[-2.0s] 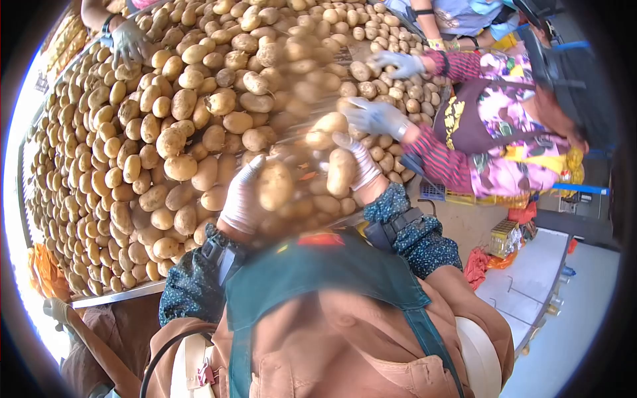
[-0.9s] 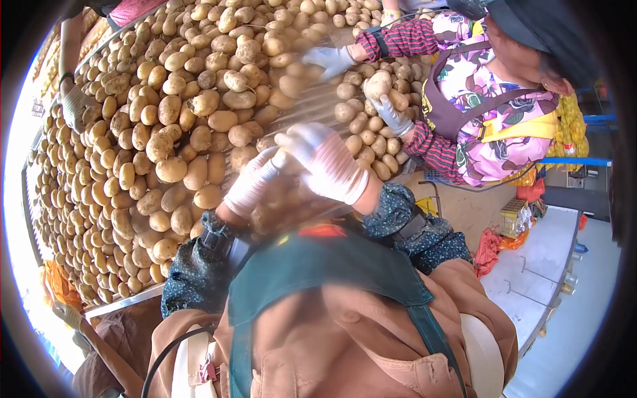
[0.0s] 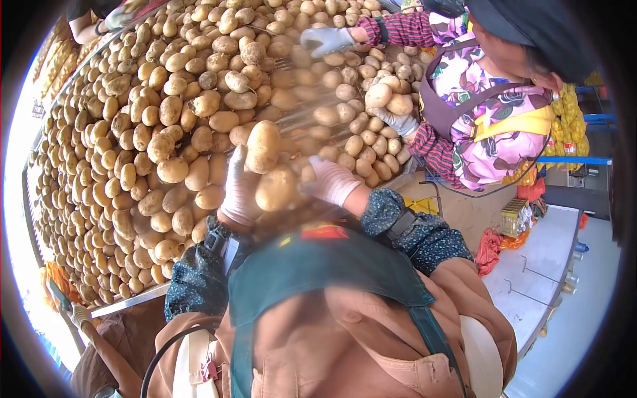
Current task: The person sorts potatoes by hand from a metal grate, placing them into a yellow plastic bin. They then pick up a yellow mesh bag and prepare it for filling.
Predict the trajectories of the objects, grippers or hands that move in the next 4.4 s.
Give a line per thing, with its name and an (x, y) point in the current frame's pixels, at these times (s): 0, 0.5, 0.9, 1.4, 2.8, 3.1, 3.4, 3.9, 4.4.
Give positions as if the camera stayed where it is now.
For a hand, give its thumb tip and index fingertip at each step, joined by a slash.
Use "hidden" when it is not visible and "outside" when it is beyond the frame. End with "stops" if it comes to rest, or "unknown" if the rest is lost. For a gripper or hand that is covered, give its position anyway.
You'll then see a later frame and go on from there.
large oval potato: (276, 188) (270, 193) (273, 186) (281, 164) (413, 196) (421, 206) (419, 207) (413, 231) hidden
oblong pale potato: (263, 146) (258, 154) (288, 147) (335, 150) hidden hidden hidden hidden hidden
brownish potato: hidden (326, 162) (317, 171) (356, 177) hidden hidden hidden hidden hidden
left hand: (233, 143)/(283, 150) (236, 152)/(277, 155) (276, 147)/(295, 158) (259, 130)/(286, 135) (419, 180)/(418, 170) (431, 195)/(434, 184) (409, 196)/(408, 187) (257, 188)/(249, 174) (276, 164)/(245, 143)
right hand: (302, 184)/(314, 165) (332, 155)/(322, 147) (297, 148)/(282, 141) (361, 142)/(327, 147) (433, 213)/(419, 203) (430, 208)/(413, 195) (429, 207)/(419, 198) (417, 225)/(419, 225) (377, 199)/(377, 191)

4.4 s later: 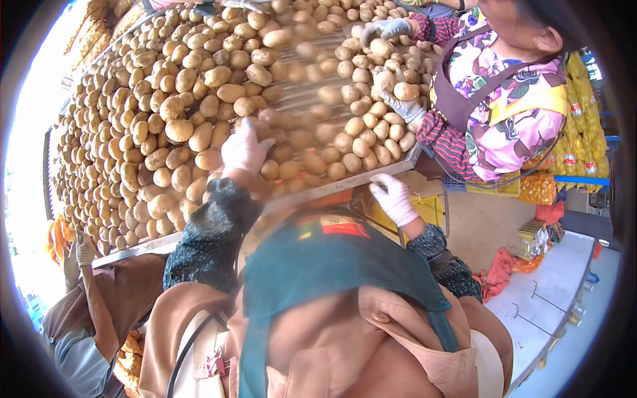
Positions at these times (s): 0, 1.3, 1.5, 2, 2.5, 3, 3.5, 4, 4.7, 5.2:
large round potato with sprout: hidden (230, 112) (232, 117) (229, 114) (244, 122) (243, 119) (237, 115) (243, 117) (241, 112) (245, 116)
left hand: (273, 139)/(247, 118) (210, 109)/(233, 100) (216, 110)/(235, 101) (223, 109)/(246, 105) (247, 123)/(251, 110) (238, 125)/(252, 105) (232, 124)/(245, 100) (249, 131)/(249, 101) (243, 127)/(247, 96) (253, 130)/(248, 96)
right hand: (372, 186)/(373, 179) (344, 108)/(334, 107) (284, 111)/(282, 103) (250, 117)/(236, 99) (263, 124)/(258, 111) (288, 99)/(290, 97) (255, 115)/(251, 98) (262, 119)/(261, 114) (264, 112)/(262, 103) (259, 124)/(262, 122)

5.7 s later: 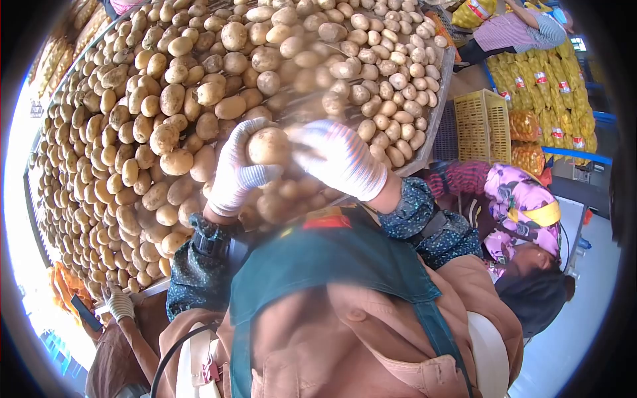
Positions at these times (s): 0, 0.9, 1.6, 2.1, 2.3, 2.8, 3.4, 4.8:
large round potato with sprout: (269, 147) (299, 171) (332, 219) (367, 208) (388, 177) hidden hidden hidden
small brown potato: hidden (346, 141) (365, 161) (409, 178) (444, 215) hidden hidden hidden
left hand: (282, 170)/(271, 124) (286, 137)/(309, 146) (343, 181)/(360, 181) (382, 169)/(386, 176) (411, 157)/(403, 143) (395, 116)/(391, 96) (391, 218)/(388, 196) (371, 250)/(373, 239)
right hand: (297, 156)/(294, 137) (350, 115)/(334, 109) (364, 168)/(345, 132) (417, 180)/(405, 161) (442, 209)/(440, 209) (391, 305)/(390, 307) (421, 298)/(420, 297) (430, 305)/(428, 305)

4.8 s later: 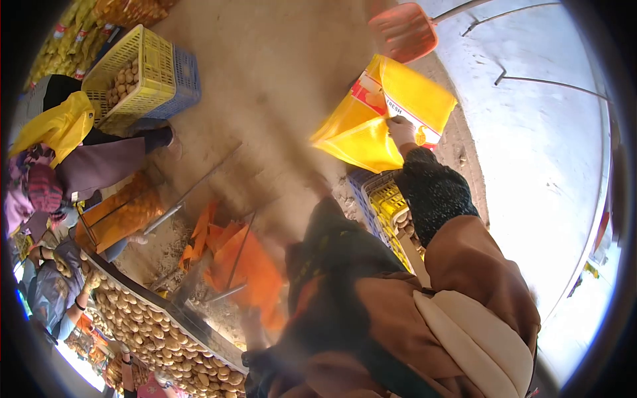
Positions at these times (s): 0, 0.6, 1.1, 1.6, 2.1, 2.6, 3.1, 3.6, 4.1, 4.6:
yellow mesh bag: (383, 114) (393, 225) (233, 371) outside (168, 377) (138, 375) (202, 347) (198, 301) (184, 315) (188, 278)
left hand: (258, 311)/(250, 302) (233, 322)/(222, 301) (194, 347)/(194, 340) (174, 393)/(172, 395) outside (147, 318)/(128, 320) (195, 333)/(198, 320) (208, 319)/(205, 307) (192, 309)/(157, 301) (189, 300)/(187, 293)
right hand: (386, 121)/(387, 119) (364, 246)/(360, 240) (240, 371)/(219, 371) (201, 267)/(204, 224) (159, 288)/(150, 276) (181, 373)/(149, 352) (219, 359)/(203, 350) (191, 253)/(184, 243) (206, 312)/(199, 308) (210, 290)/(213, 283)

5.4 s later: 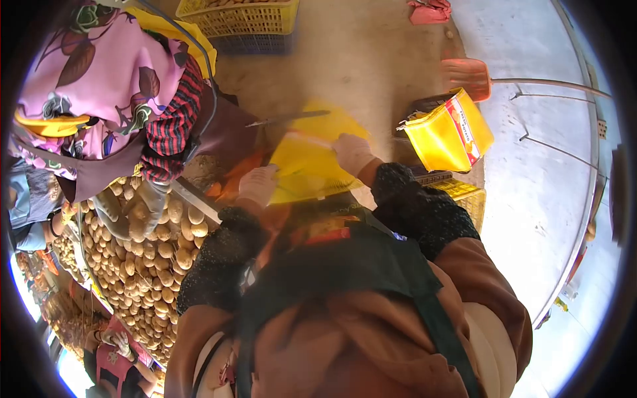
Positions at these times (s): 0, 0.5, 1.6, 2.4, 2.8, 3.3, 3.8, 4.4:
yellow mesh bag: (314, 157) (297, 147) (303, 154) (312, 172) (310, 168) (302, 162) stops
left hand: (275, 178)/(274, 173) (254, 147)/(252, 138) (268, 172)/(259, 163) (279, 198)/(270, 191) (286, 190)/(274, 190) (291, 228)/(279, 225) (335, 268)/(327, 264) (324, 210)/(332, 205)
right hand: (339, 151)/(338, 151) (336, 125)/(333, 120) (349, 157)/(347, 141) (350, 182)/(354, 169) (340, 177)/(345, 168) (362, 176)/(360, 166) (345, 192)/(331, 188) (337, 189)/(319, 185)

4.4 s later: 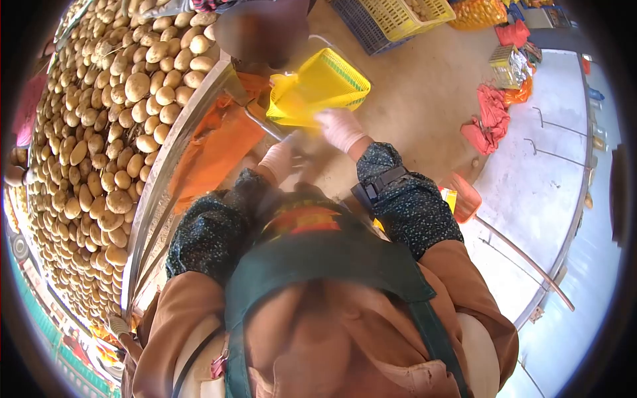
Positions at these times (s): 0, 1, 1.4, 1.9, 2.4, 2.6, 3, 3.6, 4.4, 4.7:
yellow mesh bag: (318, 90) (320, 94) (323, 95) (320, 97) (304, 108) (316, 96) (316, 96) (316, 102) (316, 106) (315, 108)
left hand: (298, 130)/(303, 141) (282, 110)/(279, 121) (267, 111)/(277, 88) (254, 133)/(279, 103) (233, 140)/(259, 113) (254, 118)/(271, 100) (260, 111)/(264, 107) (263, 112)/(268, 112) stops
right hand: (322, 130)/(313, 113) (320, 162)/(320, 141) (310, 167)/(315, 142) (300, 162)/(311, 132) (285, 173)/(294, 144) (307, 156)/(315, 138) (314, 153)/(319, 137) (320, 154)/(328, 136) (315, 157)/(329, 139) (315, 158)/(330, 135)

